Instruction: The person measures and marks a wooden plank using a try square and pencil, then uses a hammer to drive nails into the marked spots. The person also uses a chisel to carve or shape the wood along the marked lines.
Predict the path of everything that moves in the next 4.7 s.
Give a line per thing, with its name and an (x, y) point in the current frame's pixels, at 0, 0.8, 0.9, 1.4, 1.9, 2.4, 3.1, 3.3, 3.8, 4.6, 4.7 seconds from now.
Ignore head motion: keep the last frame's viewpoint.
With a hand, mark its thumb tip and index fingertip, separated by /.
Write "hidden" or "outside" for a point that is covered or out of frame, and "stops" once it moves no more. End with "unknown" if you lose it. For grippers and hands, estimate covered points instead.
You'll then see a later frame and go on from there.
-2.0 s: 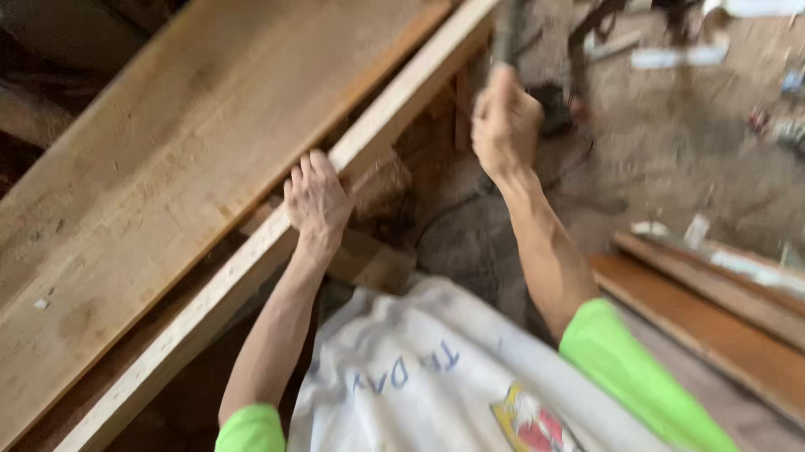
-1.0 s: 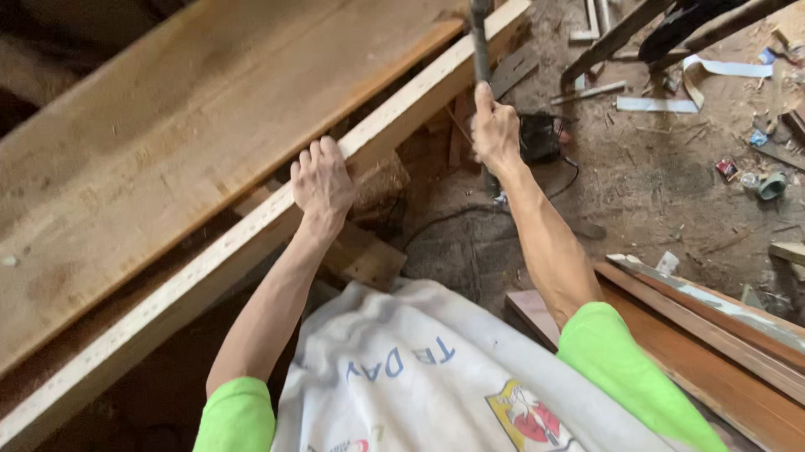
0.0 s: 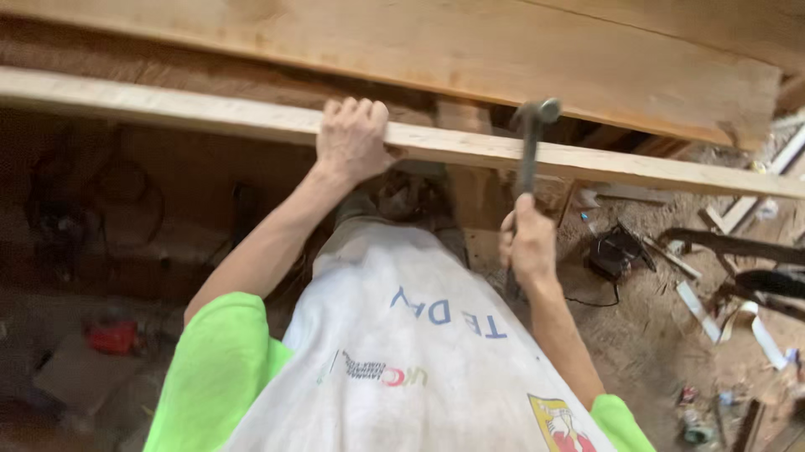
claw hammer: (527, 178) outside outside outside outside hidden hidden hidden hidden hidden hidden
long pale wooden plank: (402, 141) (347, 107) (351, 88) (273, 89) (201, 112) stops
left hand: (404, 149)/(380, 123) (404, 77)/(385, 44) (406, 63)/(387, 25) (382, 137)/(361, 101) (303, 328)/(297, 324) (237, 442)/(238, 437) outside outside outside outside outside
right hand: (527, 194)/(508, 227) (410, 35)/(423, 47) (410, 32)/(426, 41) (393, 50)/(408, 21) (304, 278)/(303, 264) (208, 347)/(202, 346) outside outside outside outside outside

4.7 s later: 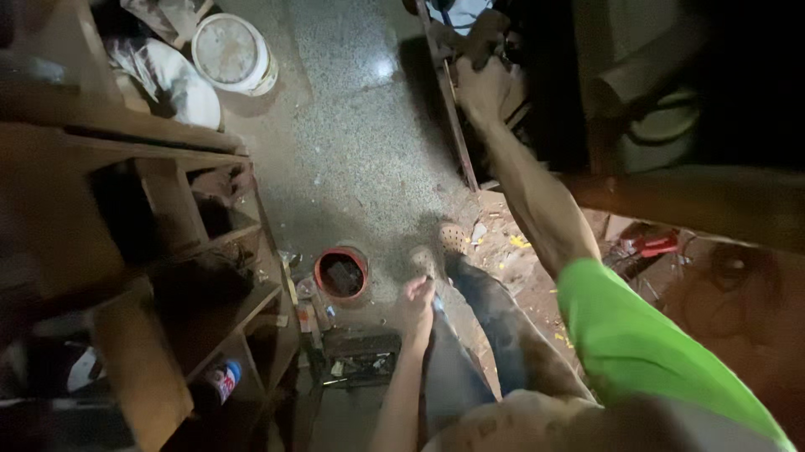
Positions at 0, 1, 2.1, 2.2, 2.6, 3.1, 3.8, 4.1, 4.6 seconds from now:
wooden marking gauge: (482, 43) outside outside outside outside outside outside outside outside
left hand: (430, 286)/(424, 280) (796, 434)/(782, 435) outside outside outside outside outside outside outside
right hand: (461, 68)/(471, 76) outside outside outside outside outside outside outside outside

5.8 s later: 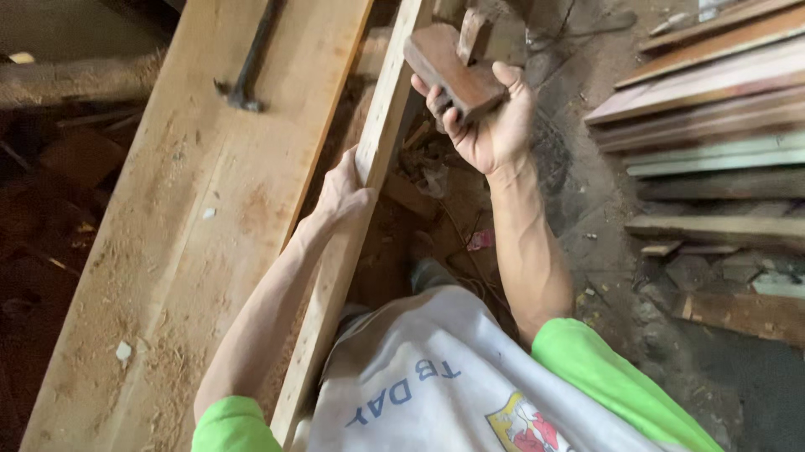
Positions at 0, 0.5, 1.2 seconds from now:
long pale wooden plank: (362, 188) (370, 117) (397, 31)
wooden marking gauge: (455, 70) (429, 28) outside
left hand: (368, 191)/(357, 144) (389, 128)/(380, 76) (413, 56)/(401, 3)
right hand: (500, 66)/(435, 63) (404, 43)/(445, 19) outside

